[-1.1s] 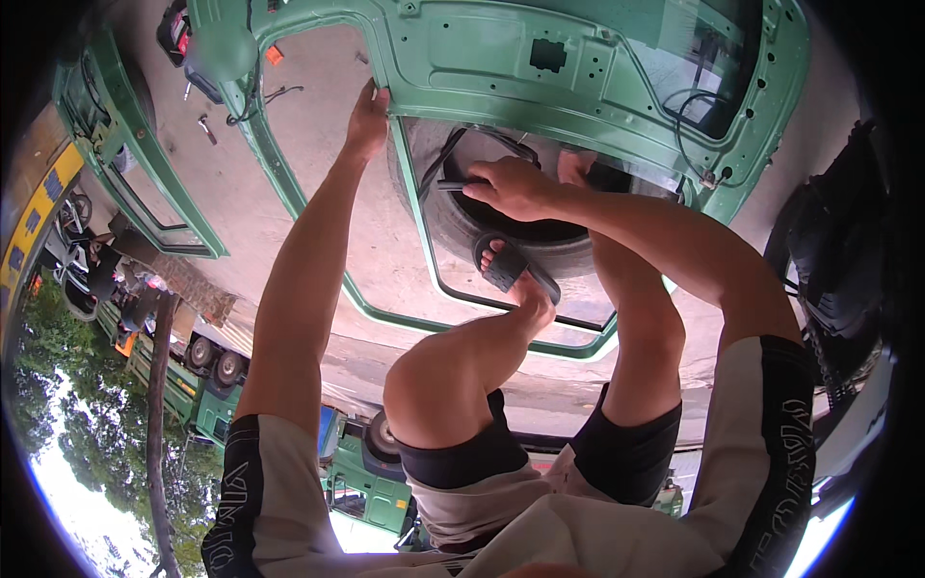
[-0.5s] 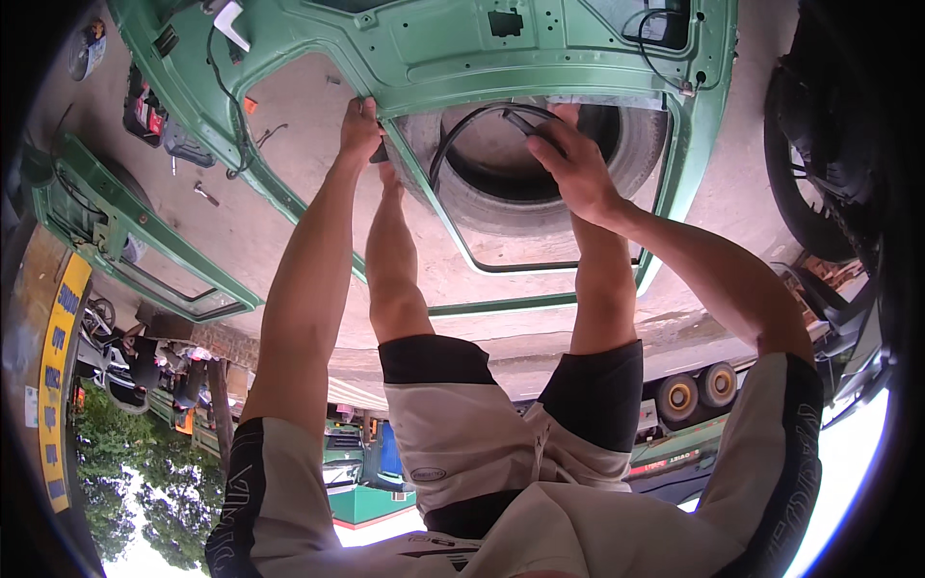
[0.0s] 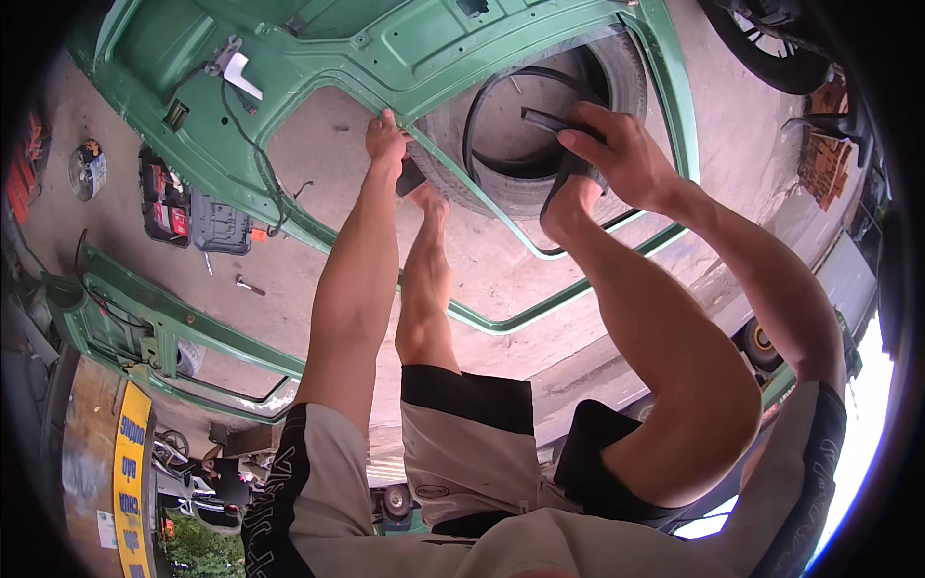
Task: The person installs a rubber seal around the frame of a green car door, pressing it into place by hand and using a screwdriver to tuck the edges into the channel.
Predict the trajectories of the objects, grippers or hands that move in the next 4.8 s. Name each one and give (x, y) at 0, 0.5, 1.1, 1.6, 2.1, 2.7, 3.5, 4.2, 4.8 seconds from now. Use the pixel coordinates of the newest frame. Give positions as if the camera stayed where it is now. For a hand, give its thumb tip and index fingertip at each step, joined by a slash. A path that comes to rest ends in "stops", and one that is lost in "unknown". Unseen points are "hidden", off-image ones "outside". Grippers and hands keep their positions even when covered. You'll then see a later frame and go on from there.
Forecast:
black rubber seal strip: (471, 116) (579, 176) (500, 168) (476, 158) (511, 130) (497, 139) stops
orange and black screwdriver: (515, 82) (515, 82) hidden hidden hidden hidden hidden (510, 112) (463, 132)
left hand: (384, 105)/(393, 114) (381, 106)/(384, 117) (362, 104)/(343, 119) (468, 83)/(482, 75) (460, 100)/(469, 80) (478, 111)/(502, 103) (504, 233)/(497, 230) (483, 223)/(474, 221) (438, 158)/(431, 149)
right hand: (566, 134)/(576, 130) (514, 240)/(515, 236) (527, 219)/(533, 212) (535, 237)/(538, 227) (524, 200)/(528, 197) (501, 207)/(503, 199) (495, 151)/(493, 146) (514, 96)/(515, 103) (470, 146)/(457, 146)

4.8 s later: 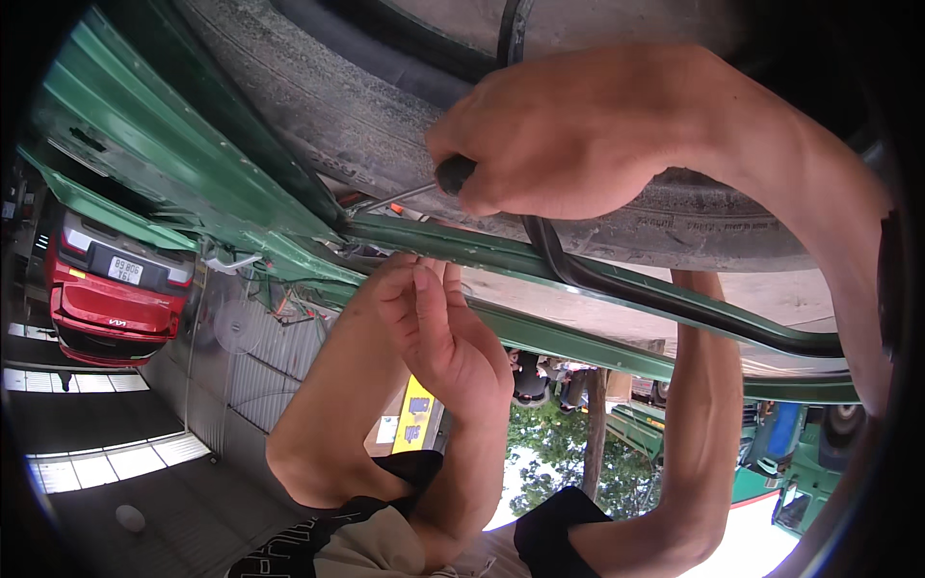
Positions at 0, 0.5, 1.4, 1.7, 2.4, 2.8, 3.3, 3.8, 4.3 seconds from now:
orange and black screwdriver: (434, 184) (381, 216) (371, 210) (373, 215) (373, 216) (378, 217) (370, 209) (384, 213) (385, 206)
left hand: (417, 286)/(410, 257) (345, 267)/(366, 226) (298, 243)/(328, 221) (300, 243)/(325, 228) (299, 256)/(337, 231) (311, 254)/(339, 232) (311, 250)/(327, 230) (304, 246)/(336, 231) (299, 241)/(344, 230)
right hand: (489, 197)/(495, 168) (453, 246)/(497, 213) (425, 236)/(479, 212) (414, 231)/(468, 214) (403, 242)/(451, 214) (432, 233)/(466, 208) (427, 205)/(446, 190) (438, 217)/(462, 201) (451, 191)/(473, 180)

